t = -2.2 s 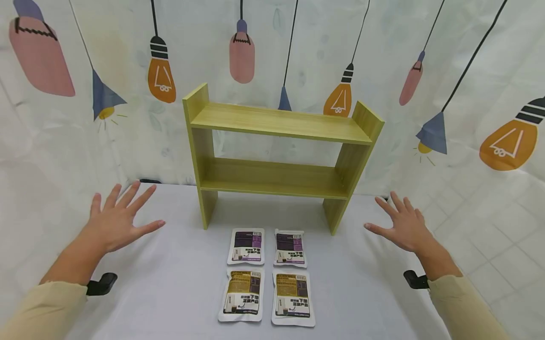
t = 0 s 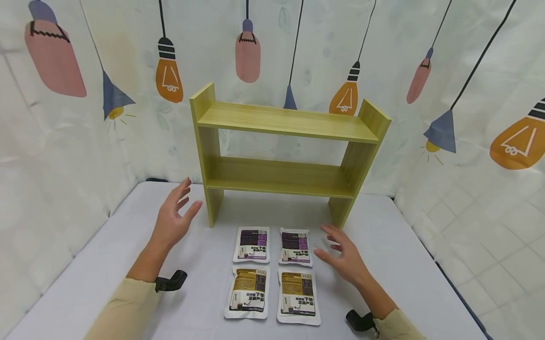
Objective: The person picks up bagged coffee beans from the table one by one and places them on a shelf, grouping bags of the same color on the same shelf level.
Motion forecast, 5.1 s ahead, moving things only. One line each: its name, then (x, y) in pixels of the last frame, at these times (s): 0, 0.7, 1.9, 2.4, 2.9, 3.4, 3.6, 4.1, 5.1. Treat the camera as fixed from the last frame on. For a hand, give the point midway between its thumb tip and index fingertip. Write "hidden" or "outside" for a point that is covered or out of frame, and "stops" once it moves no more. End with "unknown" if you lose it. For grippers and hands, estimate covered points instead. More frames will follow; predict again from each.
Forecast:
left hand: (184, 191) (189, 175) (195, 159) stops
right hand: (310, 241) (299, 237) (288, 241) (286, 245) stops

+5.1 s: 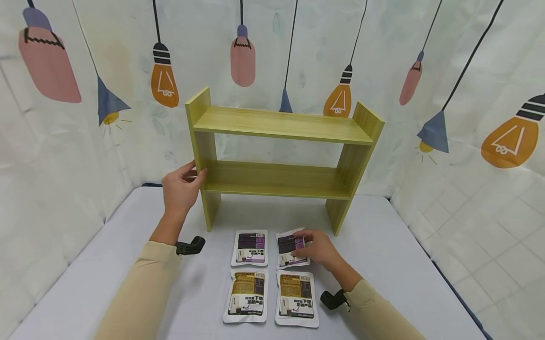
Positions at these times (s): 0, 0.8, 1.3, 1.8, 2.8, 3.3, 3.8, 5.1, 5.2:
purple and white coffee bag: (293, 248) (293, 246) (298, 243) (301, 238) (304, 231) (305, 225) (307, 218) (313, 191) (314, 189)
right hand: (284, 248) (286, 247) (291, 243) (295, 238) (300, 230) (300, 224) (301, 217) (309, 189) (310, 186)

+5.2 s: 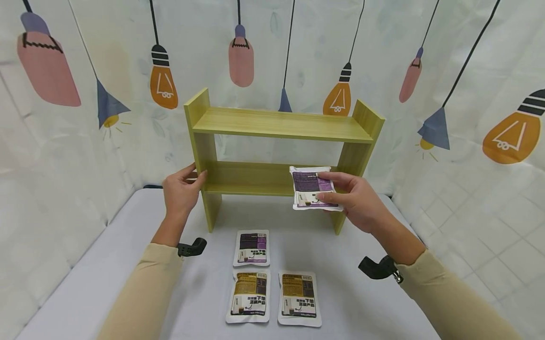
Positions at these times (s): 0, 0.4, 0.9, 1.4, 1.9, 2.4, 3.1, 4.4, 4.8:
purple and white coffee bag: (314, 188) (316, 177) (321, 164) (324, 152) (323, 141) (323, 139) (322, 136) (318, 127) (317, 125)
right hand: (310, 185) (312, 174) (317, 159) (321, 145) (321, 136) (320, 136) (323, 136) (320, 129) (320, 129)

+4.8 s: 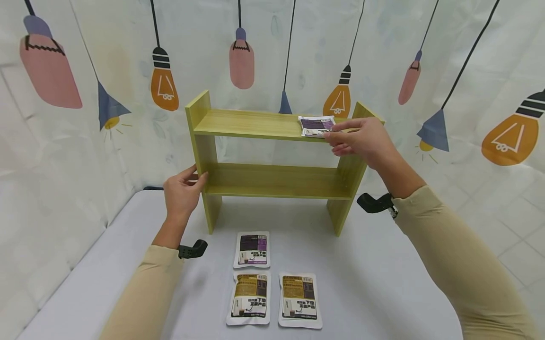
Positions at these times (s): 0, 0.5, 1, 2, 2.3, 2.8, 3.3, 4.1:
right hand: (320, 131) (320, 130) (320, 130) (327, 130) (327, 141) (324, 162) (313, 182) (290, 213)

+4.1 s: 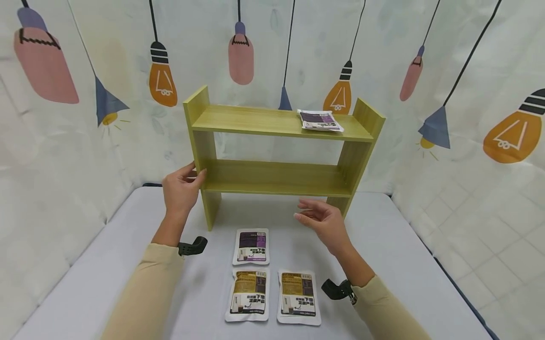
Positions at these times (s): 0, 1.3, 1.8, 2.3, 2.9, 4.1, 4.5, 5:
right hand: (289, 211) (264, 236) (256, 240) (251, 241) (245, 242) (242, 246) stops

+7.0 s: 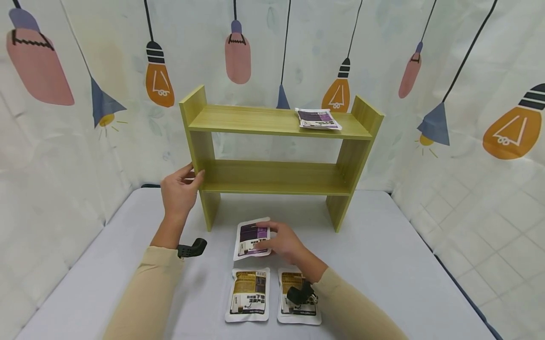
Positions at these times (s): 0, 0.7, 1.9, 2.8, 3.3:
purple and white coffee bag: (252, 238) (254, 235) (258, 229) (256, 220) (254, 212)
right hand: (246, 239) (249, 234) (254, 227) (251, 219) (250, 212)

